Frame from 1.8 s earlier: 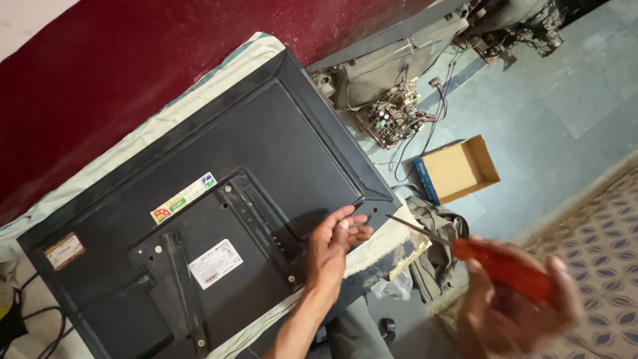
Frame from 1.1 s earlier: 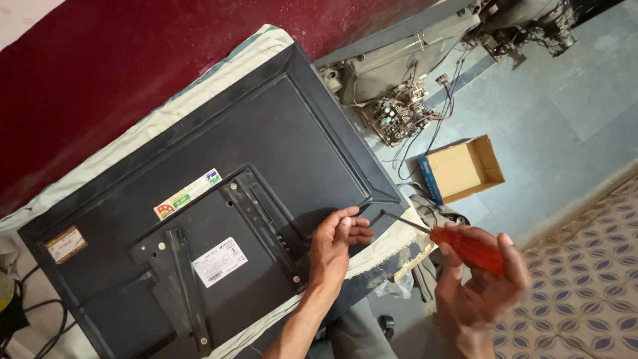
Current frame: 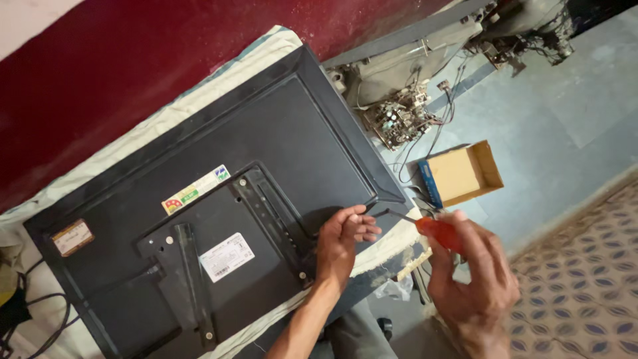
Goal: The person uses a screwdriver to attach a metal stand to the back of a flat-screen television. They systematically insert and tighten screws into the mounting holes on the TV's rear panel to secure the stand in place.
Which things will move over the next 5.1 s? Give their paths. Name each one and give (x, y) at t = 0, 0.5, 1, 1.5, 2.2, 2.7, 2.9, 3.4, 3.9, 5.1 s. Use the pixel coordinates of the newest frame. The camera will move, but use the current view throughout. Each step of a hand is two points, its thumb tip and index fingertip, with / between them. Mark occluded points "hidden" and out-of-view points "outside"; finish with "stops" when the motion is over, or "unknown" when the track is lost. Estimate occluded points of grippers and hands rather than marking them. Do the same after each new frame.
red-handled screwdriver: (432, 228) (432, 228) (430, 226) (429, 226) (425, 228) (426, 228) (421, 229) (423, 224) (425, 223) (450, 259)
left hand: (354, 215)/(365, 211) (355, 213)/(365, 209) (355, 214)/(365, 210) (355, 214)/(366, 209) (357, 214)/(366, 210) (356, 216)/(366, 211) (357, 214)/(366, 209) (356, 213)/(366, 209) (356, 212)/(367, 208) (314, 222)/(335, 205)
right hand: (428, 235)/(460, 207) (428, 235)/(456, 206) (425, 235)/(457, 200) (421, 234)/(451, 203) (420, 234)/(446, 204) (418, 234)/(450, 202) (417, 233)/(448, 205) (425, 229)/(456, 202) (421, 228)/(453, 201) (487, 273)/(480, 236)

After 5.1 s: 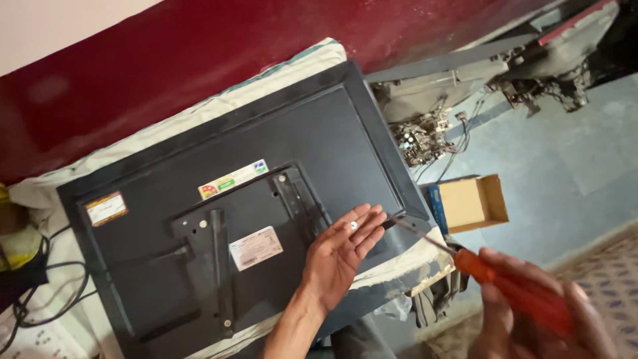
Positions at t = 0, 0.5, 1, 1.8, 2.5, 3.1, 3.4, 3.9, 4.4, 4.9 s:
red-handled screwdriver: (483, 271) (406, 292) (358, 281) (251, 300) (182, 325) (197, 316) (165, 338) outside outside outside
small metal screw: (353, 225) (298, 230) (223, 262) (135, 308) (113, 333) outside outside outside outside hidden
left hand: (348, 223)/(367, 209) (275, 225)/(310, 203) (198, 266)/(223, 249) (129, 316)/(137, 305) (109, 335)/(113, 329) outside outside outside outside outside
right hand: (521, 286)/(515, 252) (496, 306)/(428, 282) (386, 313)/(362, 276) (282, 282)/(254, 286) (202, 293)/(179, 308) (190, 294)/(204, 288) (145, 313)/(176, 310) outside outside outside

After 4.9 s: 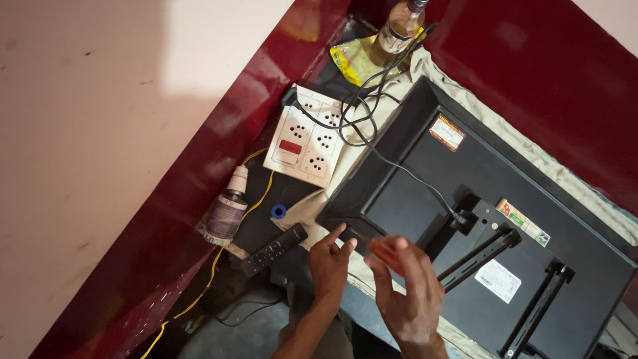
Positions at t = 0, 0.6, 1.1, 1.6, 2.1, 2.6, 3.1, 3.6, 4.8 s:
red-handled screwdriver: (382, 250) (377, 244) (381, 243) (380, 248) (377, 248) (372, 244) (371, 242) (369, 241) hidden
right hand: (376, 258)/(405, 238) (369, 253)/(388, 225) (370, 252)/(388, 223) (371, 255)/(387, 227) (365, 257)/(387, 227) (369, 256)/(389, 225) (364, 255)/(391, 228) (364, 252)/(384, 230) (368, 256)/(383, 240)

